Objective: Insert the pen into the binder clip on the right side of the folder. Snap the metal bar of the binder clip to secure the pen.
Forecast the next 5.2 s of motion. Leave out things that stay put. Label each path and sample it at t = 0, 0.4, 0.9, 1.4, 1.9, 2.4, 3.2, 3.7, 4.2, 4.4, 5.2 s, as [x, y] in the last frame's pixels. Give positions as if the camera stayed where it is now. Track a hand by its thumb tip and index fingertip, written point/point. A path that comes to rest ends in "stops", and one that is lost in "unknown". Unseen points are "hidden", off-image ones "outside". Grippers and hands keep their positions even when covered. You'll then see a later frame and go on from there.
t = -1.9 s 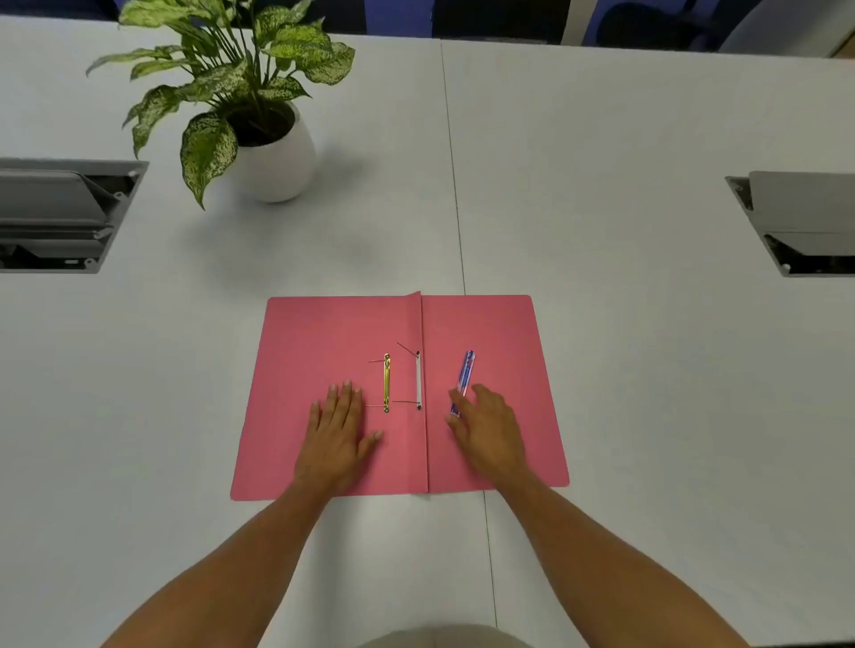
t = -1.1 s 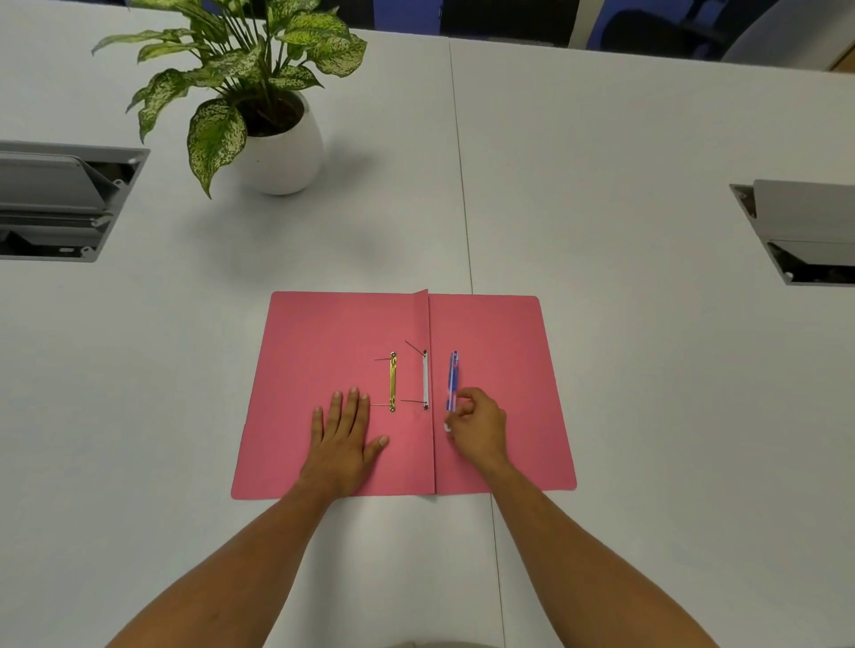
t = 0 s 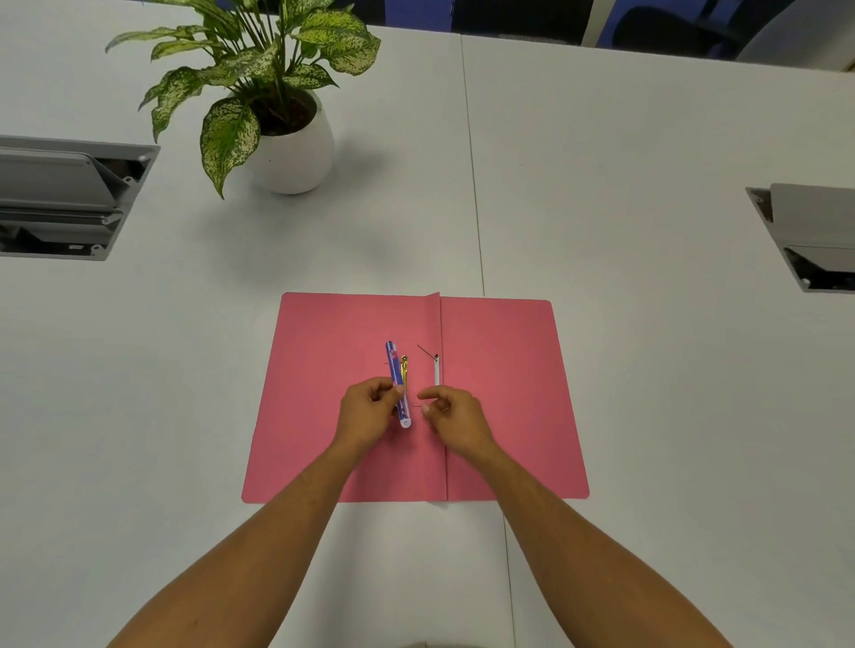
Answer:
blue and gold pen-like metal fastener bar: [398, 383] [405, 389] [402, 387] [402, 384] [410, 381] [413, 376] [416, 378] [419, 381] [430, 376] [438, 385] [440, 389]
left hand: [399, 391]/[405, 392] [406, 395]/[401, 394] [401, 393]/[401, 394] [399, 392]/[400, 392] [404, 388]/[409, 387] [408, 381]/[415, 379] [409, 385]/[416, 383] [412, 389]/[420, 387] [428, 380]/[428, 376] [438, 380]/[438, 378] [420, 403]/[433, 390]
right hand: [425, 409]/[418, 399] [418, 413]/[413, 410] [418, 410]/[415, 413] [418, 410]/[418, 415] [434, 367]/[433, 347] [421, 356]/[419, 356] [424, 358]/[422, 358] [424, 359]/[422, 359] [429, 352]/[428, 353] [437, 364]/[433, 357] [450, 375]/[443, 344]

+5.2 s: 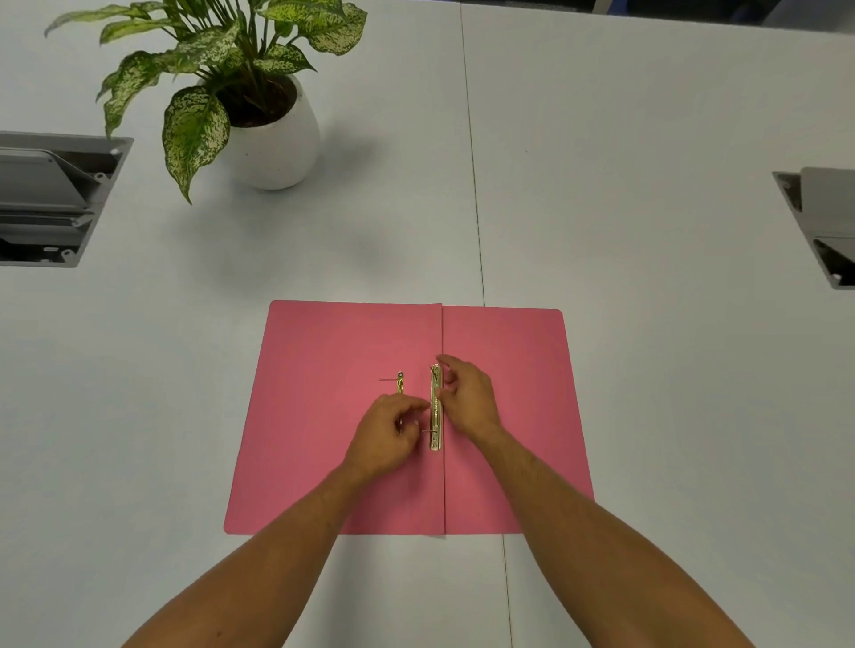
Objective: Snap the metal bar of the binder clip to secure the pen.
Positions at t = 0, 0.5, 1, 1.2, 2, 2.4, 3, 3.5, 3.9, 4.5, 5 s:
left hand: [413, 423]/[427, 409] [425, 442]/[433, 437] [433, 434]/[430, 431] [429, 429]/[432, 429] [415, 471]/[421, 478] [414, 477]/[426, 470] [424, 470]/[429, 476] [422, 490]/[428, 488] [433, 435]/[434, 428] [428, 429]/[430, 411] [423, 445]/[420, 429]
right hand: [446, 391]/[439, 356] [442, 411]/[440, 378] [439, 423]/[442, 389] [436, 424]/[442, 388] [439, 432]/[439, 382] [437, 430]/[438, 379] [439, 431]/[439, 379] [438, 431]/[437, 379] [441, 431]/[438, 380] [446, 390]/[439, 381] [433, 365]/[428, 365]

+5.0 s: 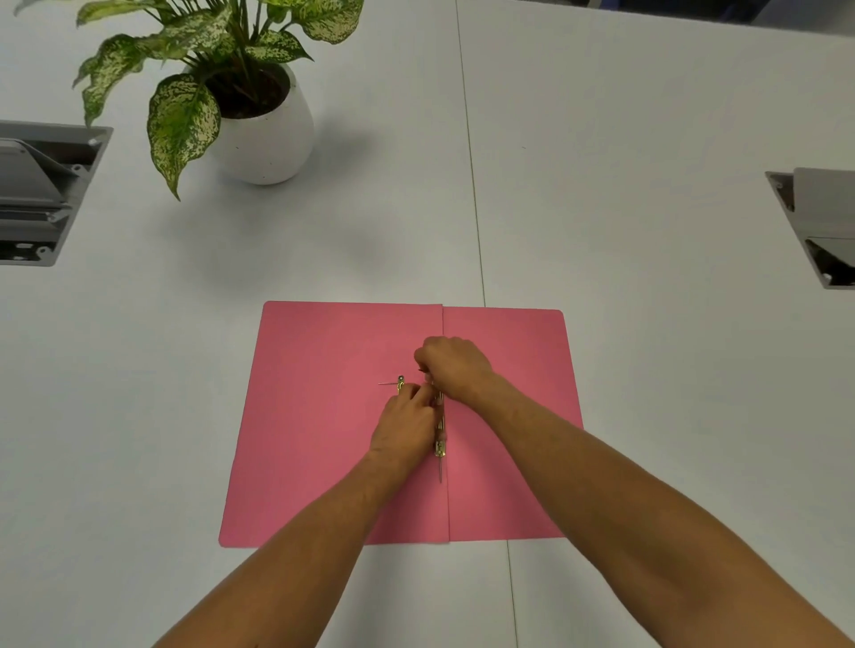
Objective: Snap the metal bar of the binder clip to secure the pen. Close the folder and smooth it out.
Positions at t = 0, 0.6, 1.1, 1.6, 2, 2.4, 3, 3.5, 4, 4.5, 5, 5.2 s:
pink folder: [413, 421] [413, 421] [413, 421] [413, 421] [413, 421] [413, 421] [448, 423] [464, 424] [433, 431] [474, 439] [486, 421] [483, 425]
blue and gold pen-like metal fastener bar: [440, 414] [439, 413] [438, 412] [438, 411] [460, 442] [460, 442] [460, 442] [460, 442] [460, 442] hidden hidden hidden
left hand: [425, 450]/[422, 434] [435, 426]/[432, 412] [442, 424]/[434, 409] [441, 422]/[435, 404] [421, 435]/[425, 411] [333, 461]/[278, 437] [333, 460]/[276, 438] [322, 449]/[301, 445] [306, 414]/[295, 420] [441, 449]/[445, 442] [421, 466]/[400, 445] [423, 470]/[398, 440]
right hand: [435, 368]/[430, 367] [435, 373]/[444, 369] [437, 370]/[440, 367] [453, 382]/[443, 375] [446, 434]/[438, 413] [443, 483]/[441, 442] [482, 498]/[474, 455] [511, 490]/[492, 458] [464, 489]/[435, 458] [481, 422]/[448, 422] [571, 469]/[568, 450] [559, 489]/[557, 460]

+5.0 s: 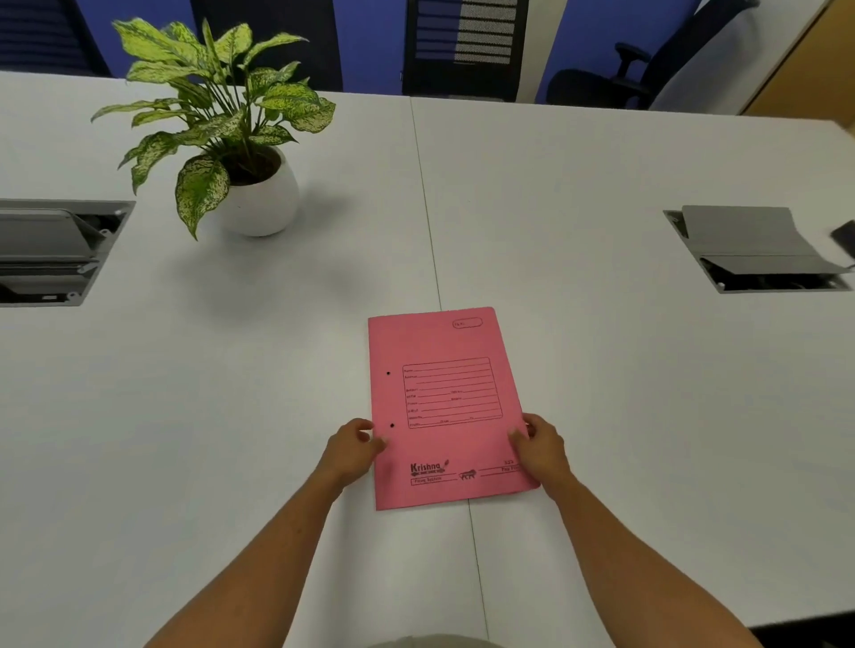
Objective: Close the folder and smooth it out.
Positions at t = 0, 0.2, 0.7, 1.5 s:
pink folder: [445, 405] [443, 409] [426, 384] [366, 308]
left hand: [390, 437]/[374, 427] [391, 441]/[372, 424] [372, 423]/[367, 405] [312, 327]/[311, 313]
right hand: [514, 432]/[512, 421] [508, 452]/[505, 431] [487, 426]/[496, 406] [421, 327]/[426, 300]

